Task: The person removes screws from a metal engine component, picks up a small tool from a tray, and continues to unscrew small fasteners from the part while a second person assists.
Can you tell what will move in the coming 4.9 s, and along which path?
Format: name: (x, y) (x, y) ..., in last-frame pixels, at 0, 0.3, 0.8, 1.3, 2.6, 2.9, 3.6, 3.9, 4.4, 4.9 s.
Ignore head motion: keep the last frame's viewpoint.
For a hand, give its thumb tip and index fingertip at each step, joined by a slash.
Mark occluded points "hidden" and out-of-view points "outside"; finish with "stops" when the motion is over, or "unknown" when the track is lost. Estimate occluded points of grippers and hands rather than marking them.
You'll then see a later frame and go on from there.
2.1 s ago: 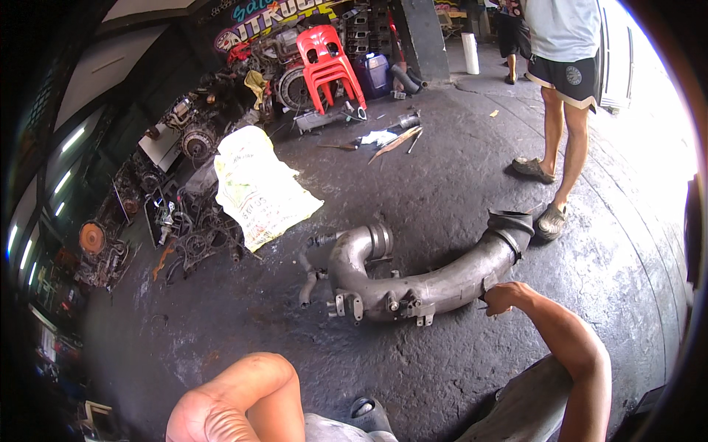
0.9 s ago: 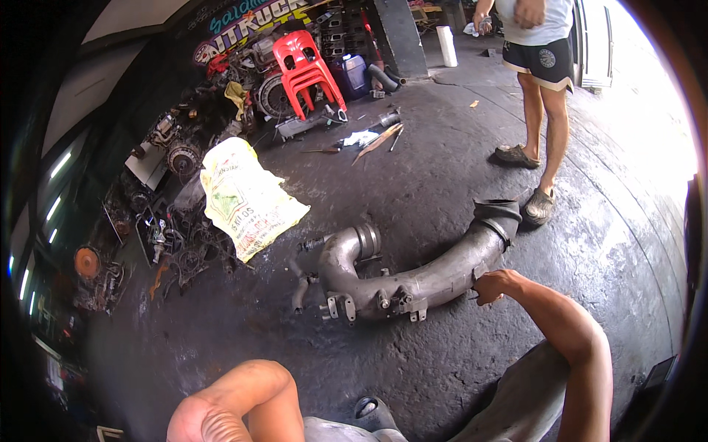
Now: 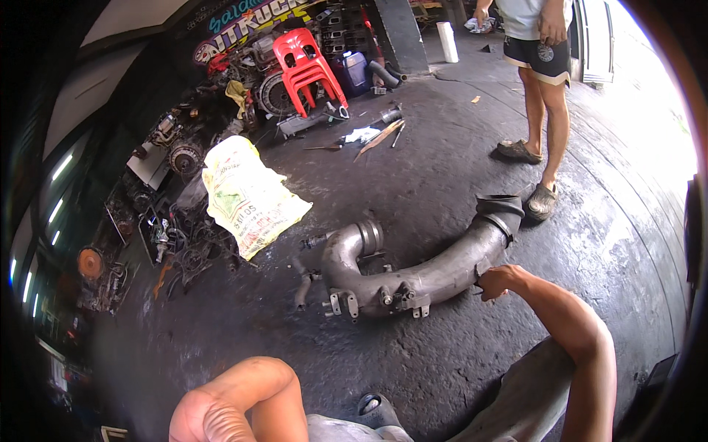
smartphone: hidden hidden hidden hidden hidden (160, 254) (401, 86) (404, 70) hidden hidden
small metal hex key: (478, 293) (478, 294) hidden hidden hidden hidden hidden hidden hidden (414, 305)
left hand: outside outside outside outside outside (389, 266)/(293, 360) (433, 139)/(352, 125) (449, 114)/(364, 90) (464, 72)/(398, 22) (369, 250)/(364, 234)
right hand: (487, 298)/(499, 295) (484, 299)/(496, 297) (484, 301)/(491, 297) (486, 301)/(489, 300) (487, 302)/(489, 298) (485, 299)/(490, 298) (493, 300)/(502, 294) (495, 304)/(503, 296) (500, 295)/(506, 287) (415, 318)/(426, 316)

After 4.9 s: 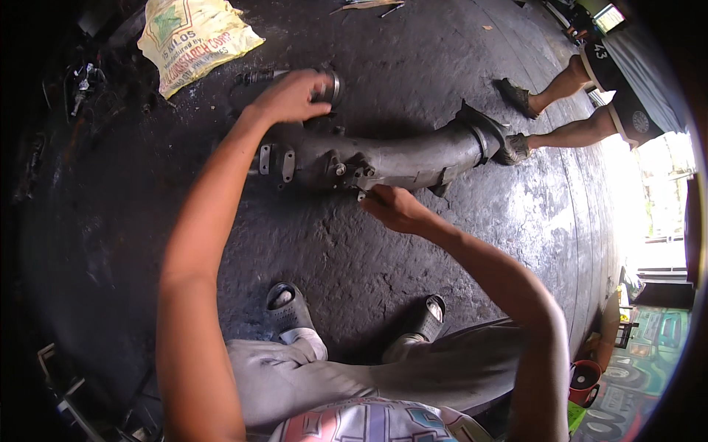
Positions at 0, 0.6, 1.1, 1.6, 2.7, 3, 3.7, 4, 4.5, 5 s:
left hand: (326, 104)/(324, 83) (322, 129)/(316, 115) (323, 129)/(317, 115) (345, 157)/(342, 152) (332, 175)/(344, 163) (332, 178)/(343, 167) (350, 187)/(365, 166) (340, 184)/(367, 156) (340, 177)/(362, 147) (335, 170)/(347, 164)
right hand: (361, 208)/(371, 208) (360, 189)/(354, 206) (361, 188)/(365, 203) (363, 185)/(364, 184) (362, 188)/(367, 193) (366, 197)/(374, 200) (373, 188)/(375, 192) (421, 198)/(427, 188) (469, 224)/(479, 213) (461, 230)/(472, 223)

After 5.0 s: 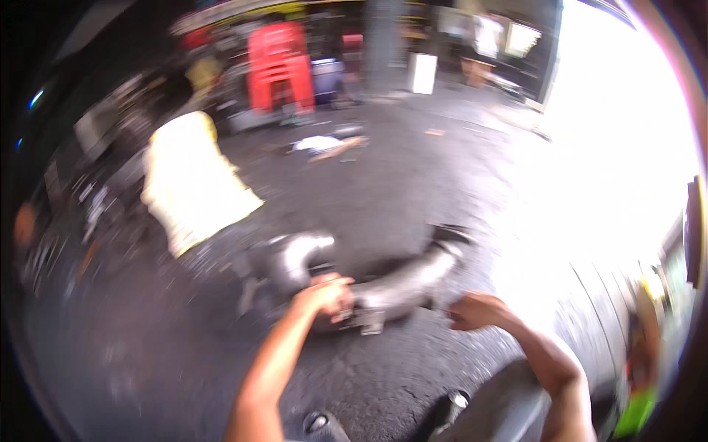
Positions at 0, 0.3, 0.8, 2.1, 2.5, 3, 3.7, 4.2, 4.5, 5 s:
left hand: (337, 315)/(345, 308) (328, 326)/(340, 312) (329, 321)/(342, 308) (327, 327)/(331, 303) (328, 327)/(329, 300) (327, 327)/(322, 298) (327, 327)/(322, 298) (326, 326)/(322, 297) (326, 328)/(321, 299) (322, 320)/(321, 298)

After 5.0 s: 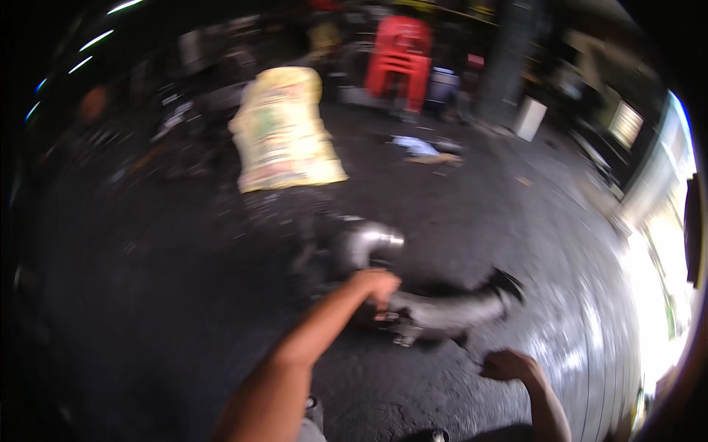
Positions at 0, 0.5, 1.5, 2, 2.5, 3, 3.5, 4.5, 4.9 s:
left hand: (376, 312)/(385, 293) (388, 321)/(394, 297) unknown
right hand: (477, 375)/(487, 368) (490, 374)/(497, 367) (479, 378)/(486, 371) (478, 377)/(485, 369) (478, 376)/(486, 369) (477, 376)/(484, 369) (477, 377)/(484, 371) (392, 359)/(406, 328) (462, 384)/(450, 359)

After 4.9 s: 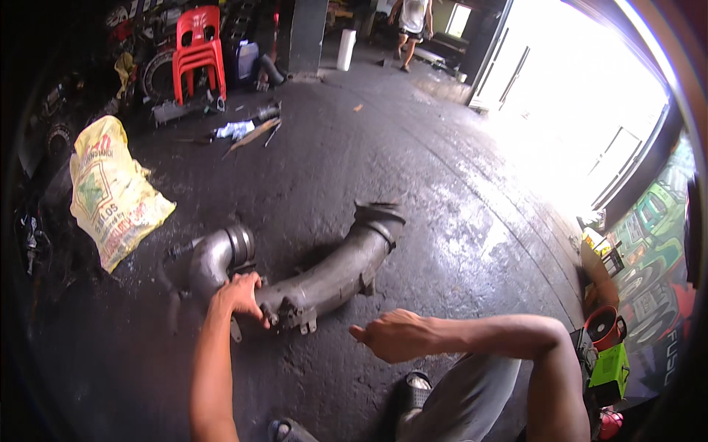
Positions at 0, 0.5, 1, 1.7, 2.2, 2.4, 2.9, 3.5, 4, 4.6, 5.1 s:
left hand: (263, 325)/(256, 286) (266, 326)/(256, 286) (263, 325)/(254, 285) (267, 324)/(257, 285) (264, 323)/(263, 277) (265, 321)/(267, 270) (267, 320)/(267, 270) (271, 323)/(267, 280) stops
right hand: (381, 342)/(353, 325) (398, 319)/(385, 309) (390, 320)/(383, 314) (394, 322)/(383, 314) (334, 348)/(307, 319) (322, 347)/(304, 311) (371, 349)/(338, 334) (403, 336)/(386, 331) (401, 334)/(377, 333) (392, 333)/(366, 321) (344, 339)/(317, 313)

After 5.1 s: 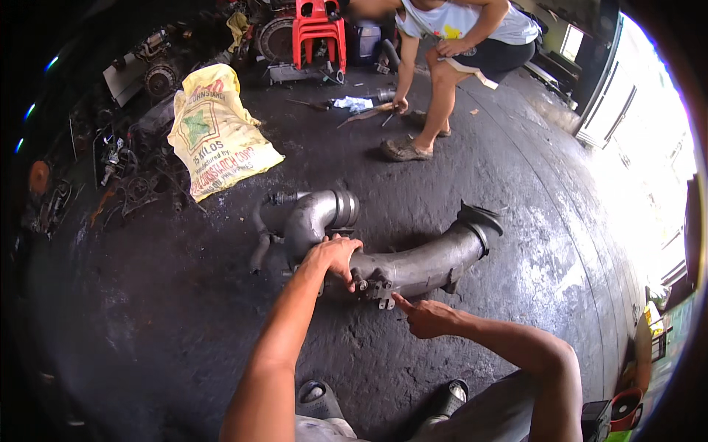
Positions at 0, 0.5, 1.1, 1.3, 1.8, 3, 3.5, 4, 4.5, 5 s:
left hand: (348, 289)/(359, 246) (349, 290)/(361, 247) (341, 284)/(348, 244) (357, 278)/(354, 269) (345, 281)/(351, 249) (339, 284)/(345, 245) (346, 301)/(353, 261) (349, 300)/(356, 260) (343, 290)/(349, 250) (340, 286)/(346, 247)
right hand: (415, 324)/(399, 292) (417, 323)/(394, 294) (401, 324)/(379, 289) (407, 329)/(386, 296) (430, 346)/(425, 343) stops

